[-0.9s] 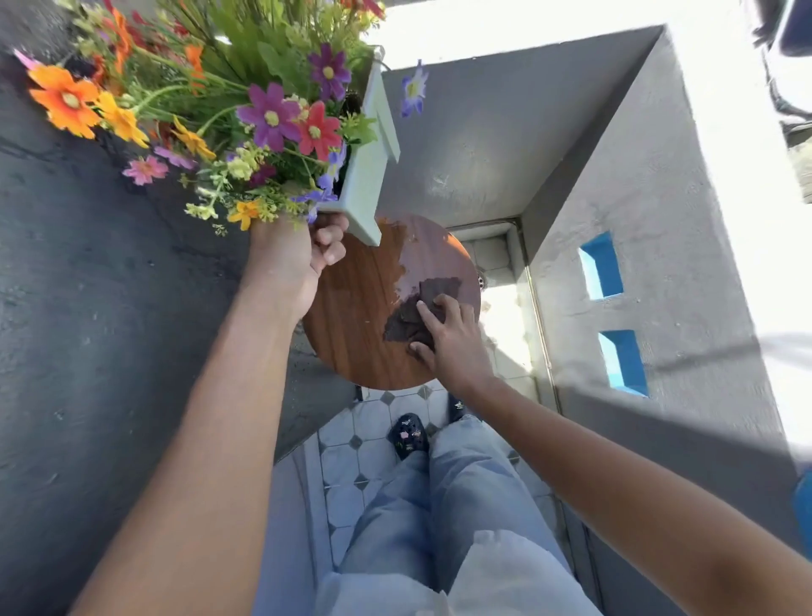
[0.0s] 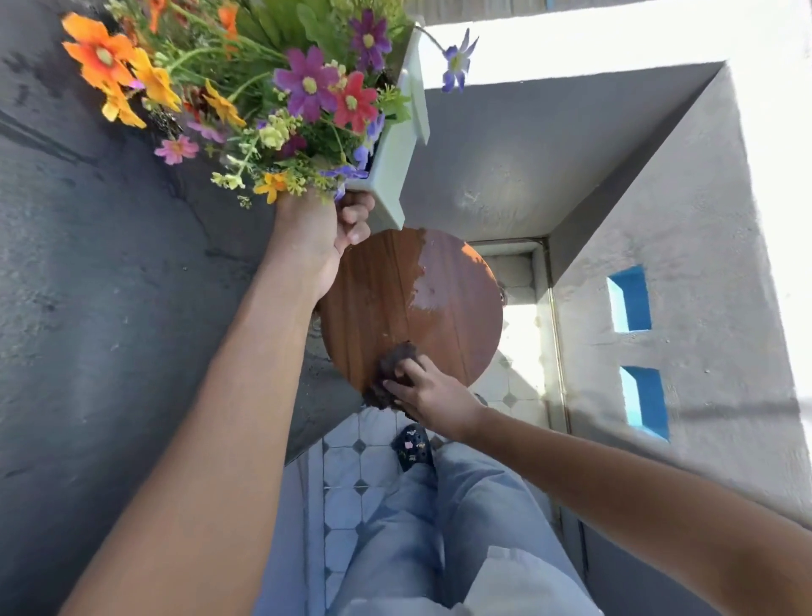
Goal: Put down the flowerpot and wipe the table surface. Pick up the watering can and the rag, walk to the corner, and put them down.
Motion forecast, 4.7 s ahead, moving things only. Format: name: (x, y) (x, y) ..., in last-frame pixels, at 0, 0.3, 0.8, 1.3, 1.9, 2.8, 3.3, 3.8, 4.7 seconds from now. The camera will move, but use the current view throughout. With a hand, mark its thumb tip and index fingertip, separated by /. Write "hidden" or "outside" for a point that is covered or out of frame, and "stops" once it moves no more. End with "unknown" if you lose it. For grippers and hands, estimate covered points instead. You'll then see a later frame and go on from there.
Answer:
white planter with colorful flowers: (285, 89) (276, 72) (278, 73) (278, 80) (282, 117) (362, 260) (404, 298) stops
dark brown rag: (391, 375) (436, 229) (346, 296) (321, 352) (385, 373) (476, 367) (559, 464) outside outside
left hand: (325, 183)/(359, 184) (320, 161)/(348, 160) (318, 158)/(348, 153) (316, 182)/(347, 168) (321, 233)/(353, 221) (386, 374)/(413, 365) (461, 399)/(477, 405) (618, 449)/(598, 453) outside
right hand: (399, 401)/(387, 383) (434, 245)/(431, 229) (357, 299)/(347, 284) (339, 367)/(317, 354) (395, 399)/(384, 381) (473, 390)/(479, 367) (572, 454)/(551, 454) outside unknown

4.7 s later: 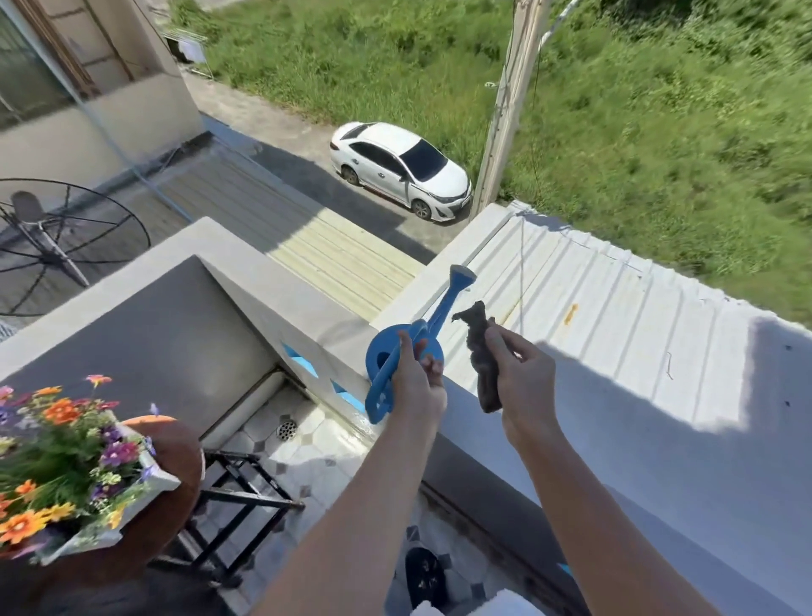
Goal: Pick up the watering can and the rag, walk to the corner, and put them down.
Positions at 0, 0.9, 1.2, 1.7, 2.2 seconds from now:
dark brown rag: (481, 353) (300, 411) (318, 443) (318, 432) (282, 433)
blue watering can: (402, 358) (272, 416) (289, 453) (300, 455) (296, 451)
left hand: (408, 327)/(427, 341) (254, 395)/(265, 409) (277, 440)/(292, 449) (294, 446)/(304, 453) (276, 452)/(306, 456)
right hand: (489, 332)/(481, 326) (307, 407)/(299, 397) (326, 437)/(323, 429) (330, 427)/(324, 422) (289, 426)/(284, 420)

